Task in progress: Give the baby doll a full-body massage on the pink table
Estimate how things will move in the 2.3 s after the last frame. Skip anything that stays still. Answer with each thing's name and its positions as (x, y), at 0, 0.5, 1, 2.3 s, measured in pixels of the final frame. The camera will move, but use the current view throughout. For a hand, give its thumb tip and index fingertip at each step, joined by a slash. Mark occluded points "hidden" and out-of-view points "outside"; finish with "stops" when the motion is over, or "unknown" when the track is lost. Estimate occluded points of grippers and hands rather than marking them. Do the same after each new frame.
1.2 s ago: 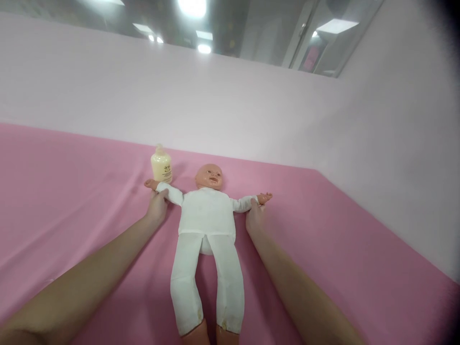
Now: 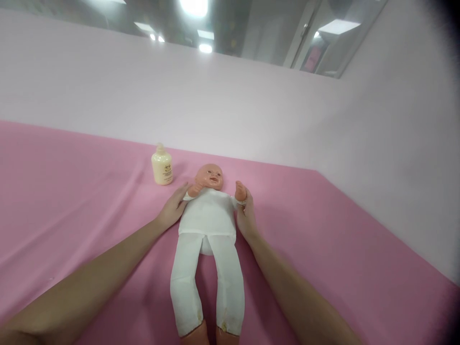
left hand: (188, 198)/(191, 183) (186, 201)/(196, 190) (186, 196)/(187, 183) (162, 180)/(168, 176)
right hand: (239, 202)/(241, 185) (235, 210)/(224, 196) (236, 206)/(233, 190) unknown

